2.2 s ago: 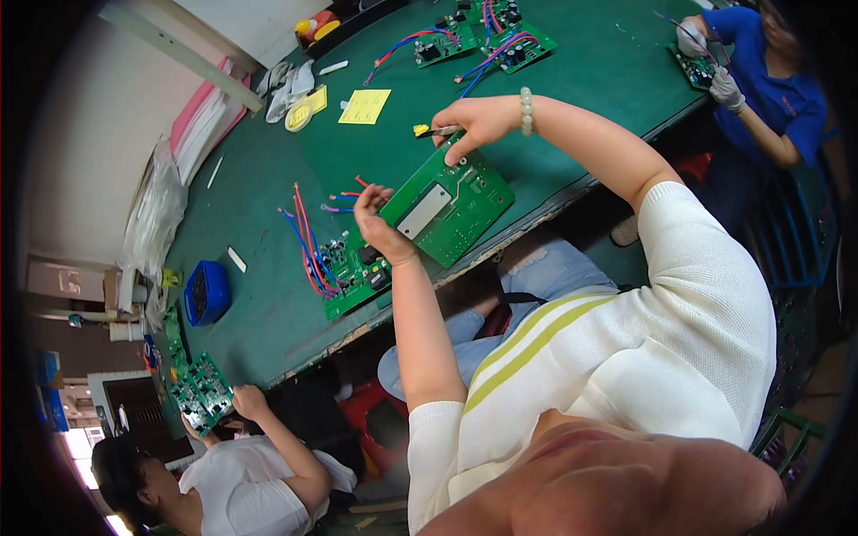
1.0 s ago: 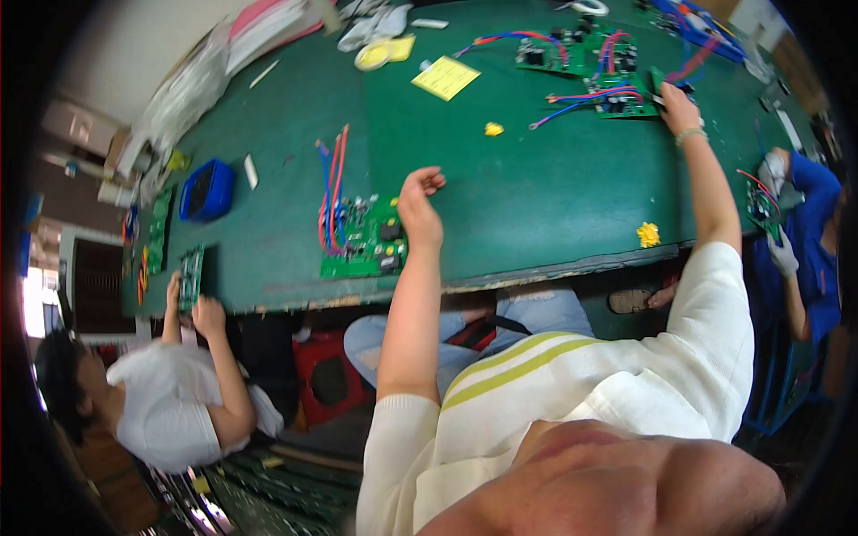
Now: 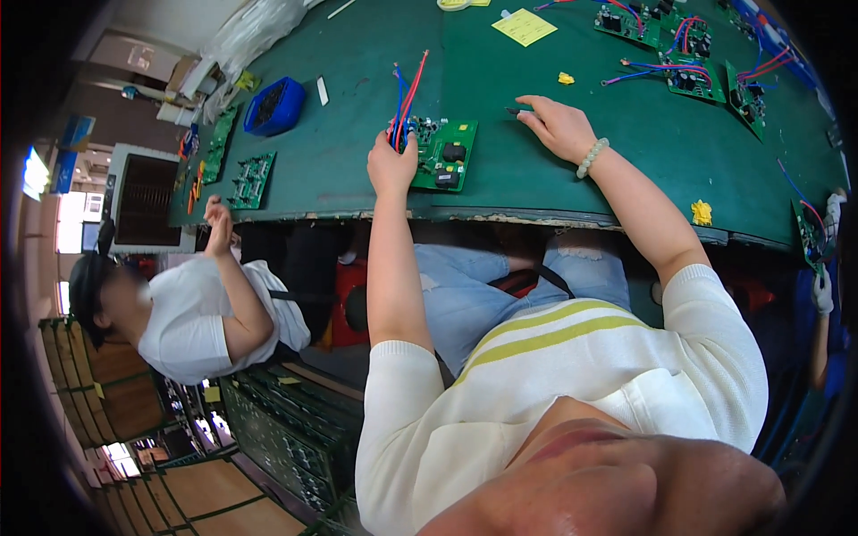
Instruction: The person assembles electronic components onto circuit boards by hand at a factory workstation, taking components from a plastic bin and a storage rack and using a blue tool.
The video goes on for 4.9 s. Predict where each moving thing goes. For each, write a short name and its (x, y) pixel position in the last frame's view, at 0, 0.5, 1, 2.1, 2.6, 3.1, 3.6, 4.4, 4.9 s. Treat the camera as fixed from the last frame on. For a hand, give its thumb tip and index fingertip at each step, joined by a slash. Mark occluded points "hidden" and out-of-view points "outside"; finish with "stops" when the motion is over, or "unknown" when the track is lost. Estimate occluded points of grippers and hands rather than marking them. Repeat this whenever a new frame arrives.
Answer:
green circuit board with red and blue wires: (434, 153) (485, 130) (489, 130) (489, 133) (489, 131) (482, 124) stops
small knife with white handle: (523, 113) (551, 108) (540, 117) (545, 133) (544, 128) (529, 145) (556, 145) (556, 133) (556, 132)
left hand: (415, 138)/(392, 134) (462, 117)/(437, 100) (468, 114)/(441, 98) (465, 119)/(441, 98) (464, 120)/(443, 98) (461, 112)/(429, 102) (465, 112)/(434, 97) stops
right hand: (525, 115)/(525, 100) (546, 109)/(538, 86) (542, 120)/(533, 105) (537, 140)/(523, 131) (533, 123)/(521, 117) (524, 152)/(510, 143) stops

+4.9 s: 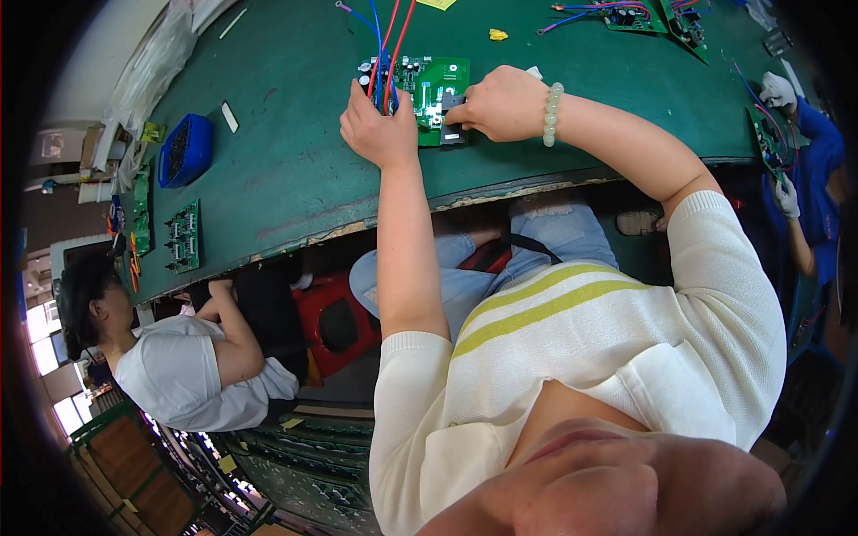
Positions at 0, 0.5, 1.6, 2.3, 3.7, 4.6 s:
green circuit board with red and blue wires: (420, 99) (421, 99) (421, 100) (419, 100) (427, 112) (437, 112)
small knife with white handle: (501, 94) (492, 86) (504, 101) (505, 117) (507, 38) (503, 31)
left hand: (398, 94)/(358, 83) (402, 95)/(360, 82) (401, 97)/(360, 83) (397, 96)/(358, 84) (410, 98)/(357, 100) (377, 101)/(396, 99)
right hand: (474, 127)/(457, 122) (472, 123)/(459, 122) (471, 129)/(459, 124) (468, 131)/(458, 125) (506, 40)/(500, 27) (504, 25)/(497, 21)

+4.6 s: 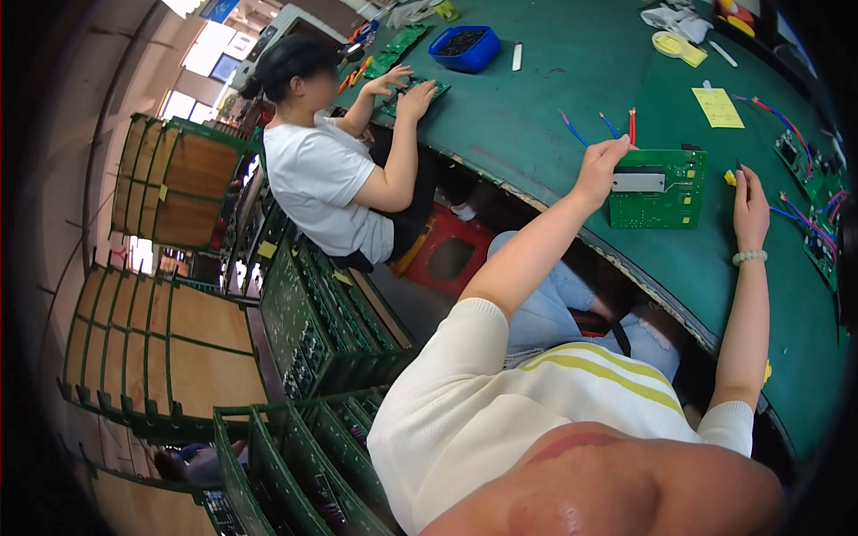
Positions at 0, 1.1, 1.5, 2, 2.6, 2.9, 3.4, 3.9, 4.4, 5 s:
green circuit board with red and blue wires: (657, 189) (650, 176) stops
small knife with white handle: (740, 180) (728, 188) (705, 193) (691, 196) (705, 177) (685, 168) (680, 164) (703, 184) (697, 217) (705, 202)
left hand: (629, 145)/(640, 156) (599, 132)/(622, 143) (590, 129)/(623, 134) (593, 131)/(625, 138) (598, 134)/(628, 141) stops
right hand: (743, 175)/(743, 169) (723, 191)/(726, 175) (699, 195)/(704, 175) (684, 199)/(685, 179) (700, 176)/(699, 164) (680, 167)/(681, 152) (675, 164)/(676, 153) (701, 182)/(700, 171) (691, 216)/(693, 205) (705, 199)/(705, 191)

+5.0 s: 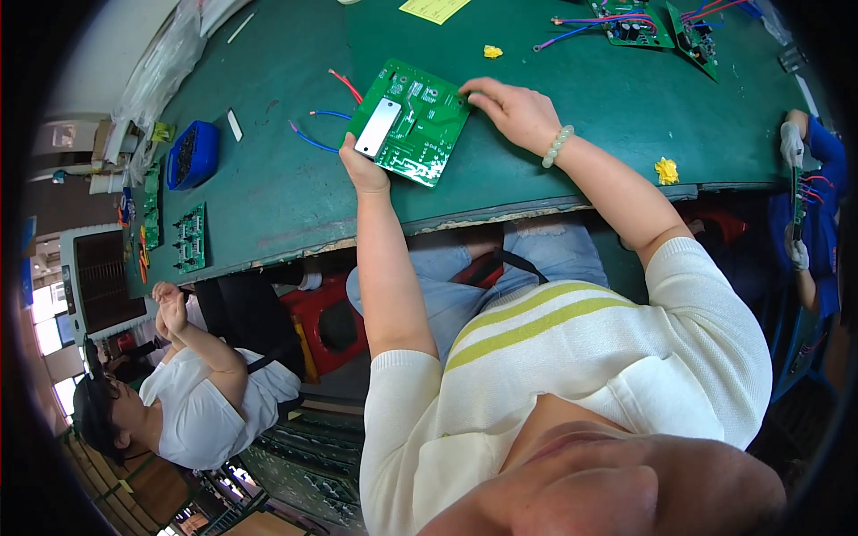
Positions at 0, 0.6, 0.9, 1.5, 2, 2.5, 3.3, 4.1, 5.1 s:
green circuit board with red and blue wires: (409, 122) (391, 123) (309, 171) (438, 175) (399, 235) (466, 135) (725, 119) (711, 147) (711, 147)
small knife with white handle: (481, 98) (497, 51) (516, 52) (526, 47) (488, 112) (545, 87) (719, 109) (570, 17) (418, 83)
left hand: (345, 136)/(369, 114) (331, 141)/(357, 115) (421, 134)/(383, 116) (514, 150)/(478, 103) (403, 115)/(390, 102) (447, 127)/(393, 97) (420, 122)/(415, 115) (439, 107)/(437, 110) (412, 109)/(390, 115)
right hand: (479, 96)/(474, 88) (497, 55)/(495, 34) (499, 53)/(505, 24) (518, 44)/(509, 36) (477, 136)/(479, 103) (544, 116)/(534, 71) (704, 104)/(722, 102) (560, 22)/(558, 4) (394, 78)/(367, 75)

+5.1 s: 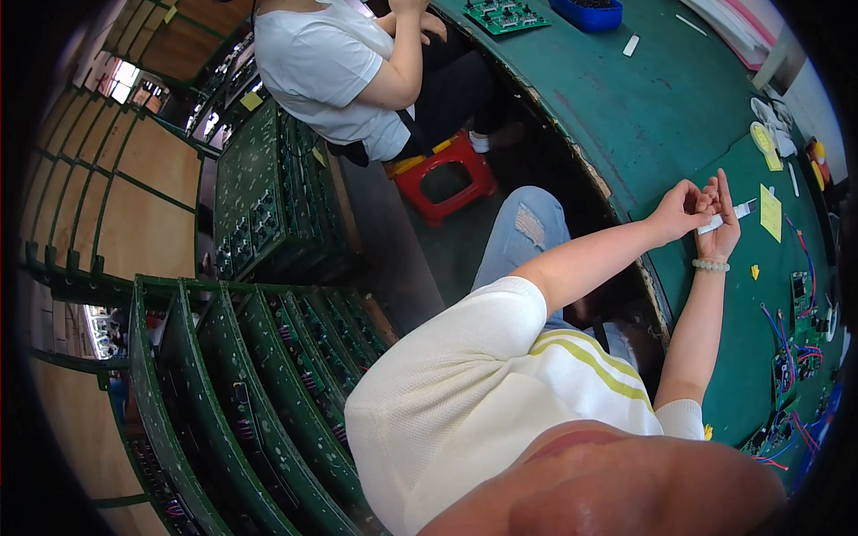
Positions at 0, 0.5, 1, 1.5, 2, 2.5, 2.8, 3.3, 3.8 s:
left hand: (711, 221)/(701, 201) (708, 218)/(698, 200) (705, 218)/(696, 199) (706, 217)/(695, 203) (593, 137)/(588, 116) (352, 126)/(296, 142) stops

